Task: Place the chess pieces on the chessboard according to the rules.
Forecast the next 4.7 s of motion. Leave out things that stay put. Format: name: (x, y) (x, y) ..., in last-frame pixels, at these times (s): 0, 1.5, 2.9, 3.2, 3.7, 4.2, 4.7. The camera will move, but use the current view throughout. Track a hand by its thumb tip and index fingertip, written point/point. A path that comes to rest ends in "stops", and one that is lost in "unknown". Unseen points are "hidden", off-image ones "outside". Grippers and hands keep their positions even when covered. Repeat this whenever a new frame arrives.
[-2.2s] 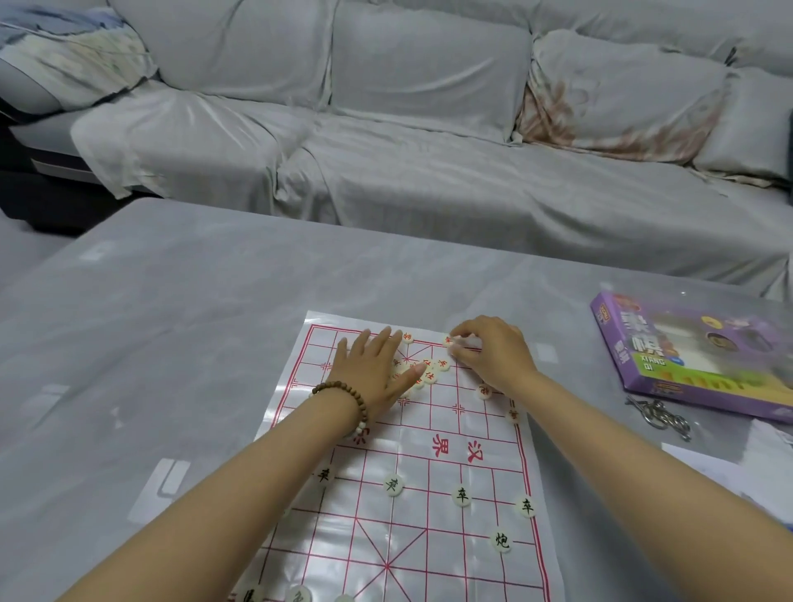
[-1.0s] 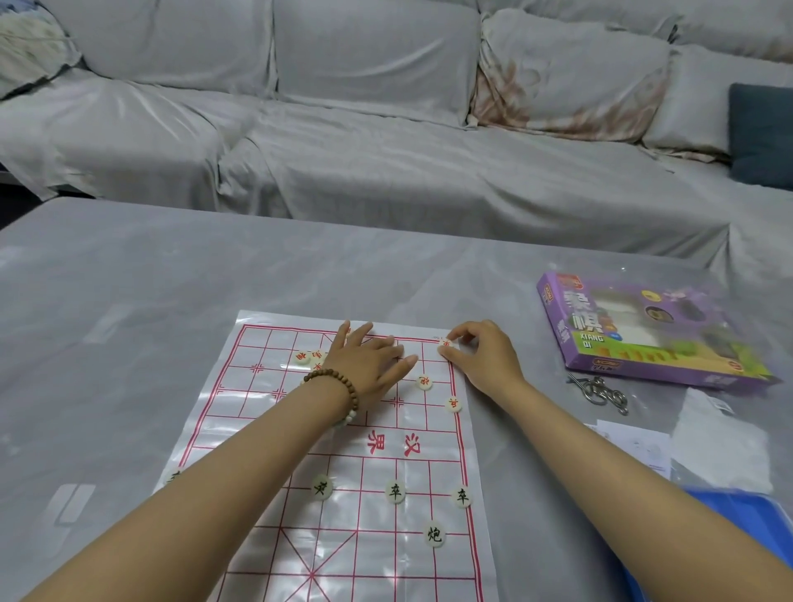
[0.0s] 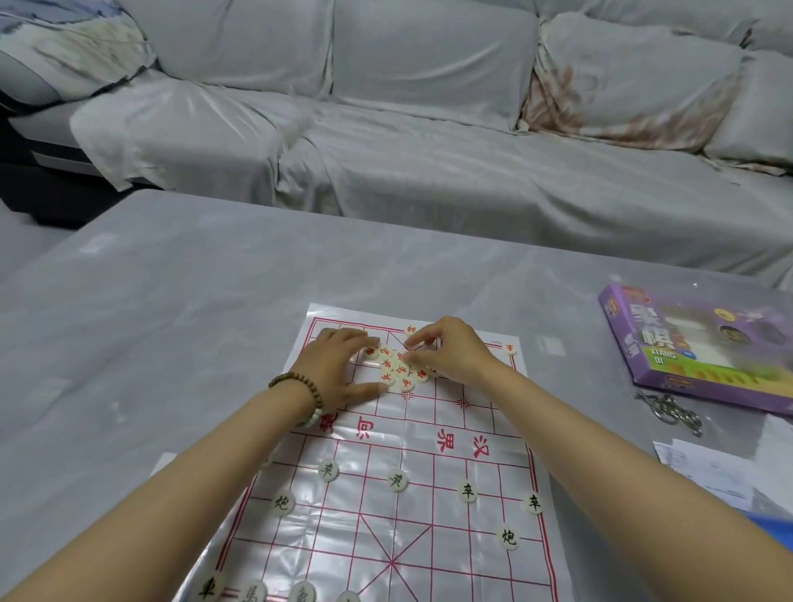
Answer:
round chess piece, red soldier: hidden hidden hidden (388, 376) (386, 377) (362, 390) (364, 390)
left hand: (389, 385)/(382, 333) (463, 403)/(460, 386) (412, 383)/(404, 348) (390, 391)/(376, 352) (395, 378)/(384, 359) (372, 388)/(364, 373) (372, 389)/(367, 364)
right hand: (401, 352)/(401, 341) (514, 379)/(508, 372) (449, 384)/(450, 373) (414, 394)/(420, 388) (392, 382)/(406, 367) (397, 396)/(400, 378) (403, 397)/(404, 379)

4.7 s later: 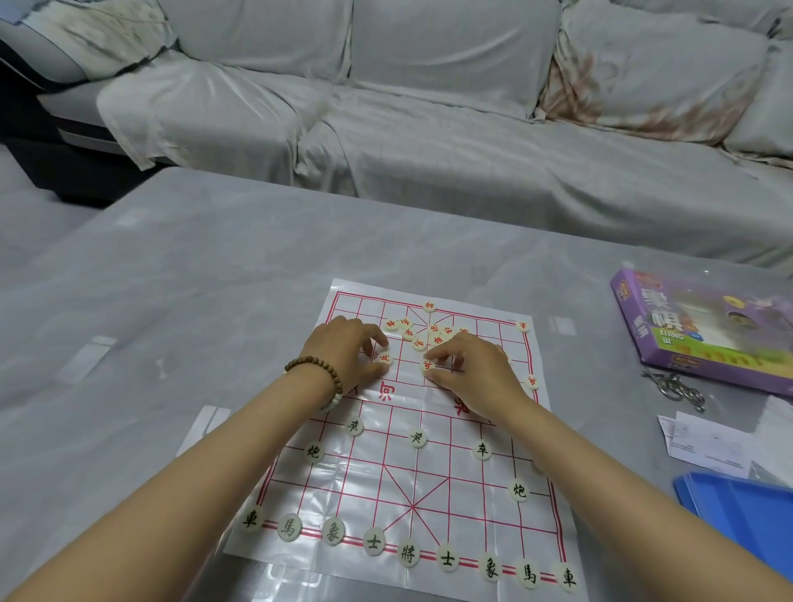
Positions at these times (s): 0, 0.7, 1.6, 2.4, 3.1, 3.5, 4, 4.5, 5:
round chess piece, red elephant: hidden hidden hidden hidden (468, 336) (463, 322) (464, 304) (453, 307) (475, 314)
left hand: (394, 357)/(388, 335) (383, 357)/(375, 334) (387, 358)/(380, 343) (443, 347)/(439, 329) (450, 347)/(444, 329) (454, 330)/(445, 313) (451, 326)/(443, 308) (439, 324)/(433, 310) (460, 340)/(449, 309)
right hand: (423, 365)/(423, 350) (414, 358)/(415, 339) (417, 363)/(422, 348) (460, 340)/(462, 331) (460, 336)/(464, 327) (459, 316)/(457, 322) (460, 299)/(458, 295) (449, 307)/(448, 301) (473, 315)/(469, 303)

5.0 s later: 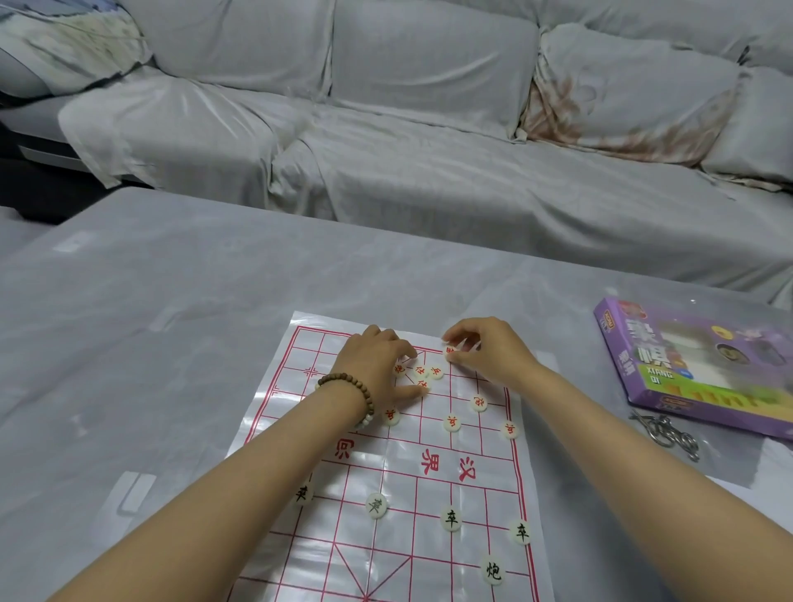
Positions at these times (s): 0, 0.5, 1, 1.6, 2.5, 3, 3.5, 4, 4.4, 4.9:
round chess piece, red advisor: hidden hidden (423, 383) (432, 341) (425, 347) stops
round chess piece, red cannon: hidden hidden hidden hidden (398, 371) (398, 370) (325, 369) (301, 373) stops
left hand: (430, 382)/(419, 346) (420, 381)/(409, 350) (405, 383)/(397, 350) (395, 369)/(386, 343) (393, 357)/(386, 339) (411, 361)/(404, 344) (336, 362)/(333, 344) (312, 365)/(307, 350) (308, 379)/(307, 358) (315, 372)/(317, 353)
right hand: (446, 351)/(443, 338) (433, 364)/(431, 353) (419, 393)/(418, 374) (422, 344)/(427, 335) (417, 351)/(420, 338) (428, 339)/(431, 326) (431, 377)/(426, 360) (393, 358)/(394, 343) (363, 369)/(361, 355) (369, 379)/(365, 364)

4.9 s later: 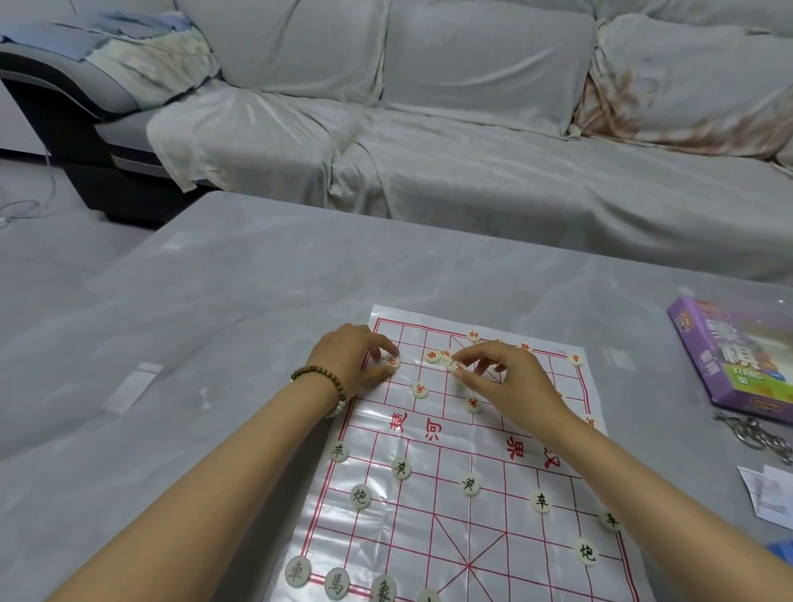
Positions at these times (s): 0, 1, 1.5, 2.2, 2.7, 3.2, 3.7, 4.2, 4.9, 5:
round chess piece, red soldier: (455, 366) (444, 366) (379, 390) (371, 383) (365, 373) stops
left hand: (400, 361)/(399, 344) (405, 361)/(398, 343) (346, 374)/(346, 337) (343, 368)/(345, 335) (331, 358)/(343, 336) (336, 362)/(343, 337) (433, 318)/(434, 304) (480, 340)/(478, 319) (483, 347)/(480, 331) (483, 347)/(480, 329)
right hand: (455, 368)/(449, 354) (440, 367)/(437, 353) (357, 389)/(374, 377) (360, 381)/(362, 367) (355, 371)/(357, 359) (362, 367)/(363, 351) (524, 332)/(520, 324) (533, 349)/(533, 337) (494, 337)/(498, 331) (494, 337)/(499, 332)

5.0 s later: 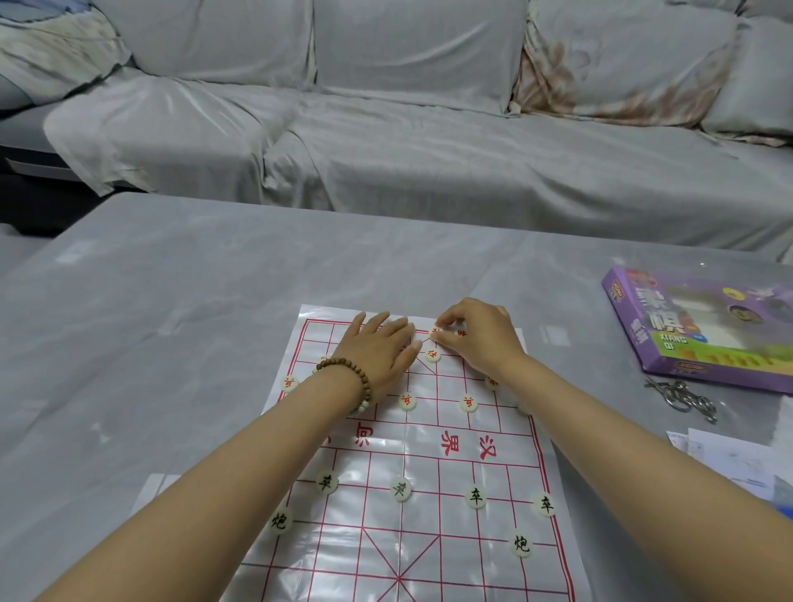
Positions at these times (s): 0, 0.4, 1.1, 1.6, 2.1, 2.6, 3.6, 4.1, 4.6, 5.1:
round chess piece, red advisor: (434, 355) (434, 355) (435, 363) (403, 325) (386, 327) stops
round chess piece, red elephant: (364, 354) (364, 354) (364, 354) (364, 354) (364, 354) (364, 354) (364, 354) (351, 318) (357, 323) (359, 324)
round chess piece, red horse: (397, 374) (397, 374) (397, 374) (397, 374) (397, 374) (397, 374) (400, 368) (414, 358) (414, 359) (422, 363)
left hand: (415, 339)/(415, 320) (385, 322)/(390, 305) (339, 338)/(342, 335) (328, 331)/(339, 322) (331, 332)/(338, 323) (332, 334)/(338, 330) (375, 349)/(367, 333) (352, 312)/(356, 301) (365, 322)/(361, 308) (374, 319)/(366, 296)
right hand: (430, 326)/(436, 320) (432, 339)/(430, 327) (424, 362)/(426, 348) (393, 324)/(398, 311) (373, 322)/(384, 311) (375, 313)/(381, 299) (390, 370)/(397, 356) (407, 360)/(408, 348) (406, 359)/(407, 347) (414, 363)/(418, 351)

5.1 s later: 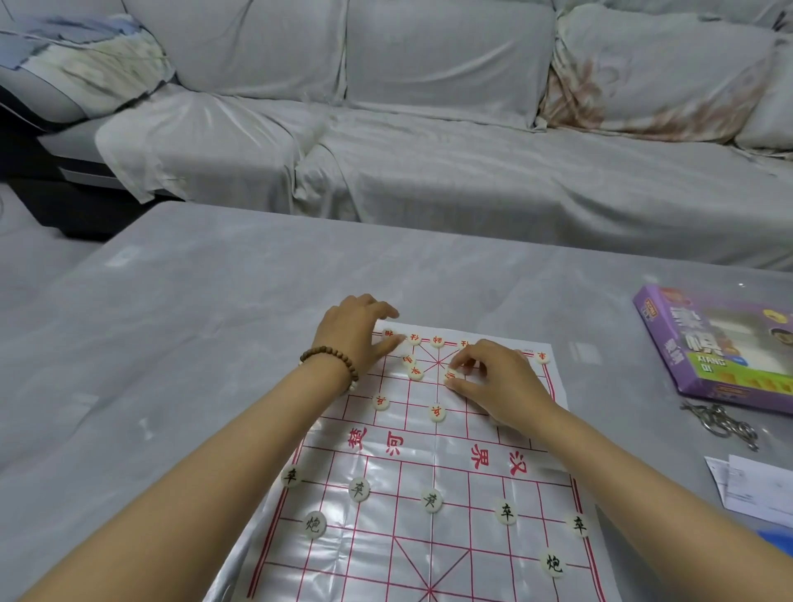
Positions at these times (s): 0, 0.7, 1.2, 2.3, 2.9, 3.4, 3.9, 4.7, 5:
round chess piece, red horse: (451, 375) (542, 342) (518, 351) hidden (516, 353) stops
round chess piece, red horse: (408, 360) hidden hidden hidden (408, 355) (386, 358) (365, 328) (359, 332) (359, 332)
left hand: (404, 329)/(397, 306) (485, 352)/(469, 310) (491, 361)/(477, 330) (449, 334)/(439, 305) (324, 343)/(336, 327) (315, 337)/(329, 321) (316, 338)/(329, 323) (333, 356)/(346, 332) (337, 360)/(347, 339)
right hand: (443, 375)/(447, 362) (534, 343)/(539, 332) (508, 345)/(514, 336) (505, 344)/(505, 339) (402, 356)/(401, 345) (382, 358)/(378, 347) (355, 326)/(362, 316) (404, 361)/(398, 354) (407, 372)/(400, 359)

